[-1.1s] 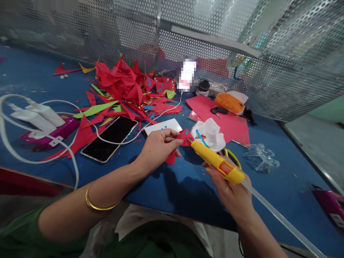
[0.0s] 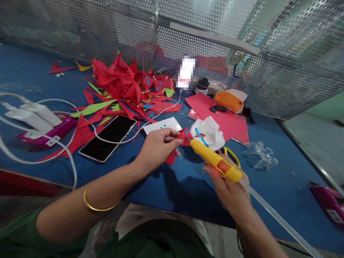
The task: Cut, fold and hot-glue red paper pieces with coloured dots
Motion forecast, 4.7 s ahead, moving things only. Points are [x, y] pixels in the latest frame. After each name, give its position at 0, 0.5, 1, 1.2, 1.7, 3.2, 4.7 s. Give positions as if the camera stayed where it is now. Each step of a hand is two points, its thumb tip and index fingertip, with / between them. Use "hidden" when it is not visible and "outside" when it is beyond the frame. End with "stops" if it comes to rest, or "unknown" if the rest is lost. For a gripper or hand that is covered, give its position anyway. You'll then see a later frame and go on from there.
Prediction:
yellow hot glue gun: [217, 161] [218, 161] [217, 161] [218, 162] [218, 162] hidden [265, 161]
folded red paper piece with blue dot: [182, 138] [183, 138] [183, 138] [183, 138] [182, 137] [180, 131] [153, 109]
left hand: [184, 140]/[183, 141] [185, 140]/[184, 140] [185, 141]/[184, 140] [185, 141]/[184, 140] [184, 139]/[183, 139] [183, 134]/[179, 131] [154, 109]/[152, 109]

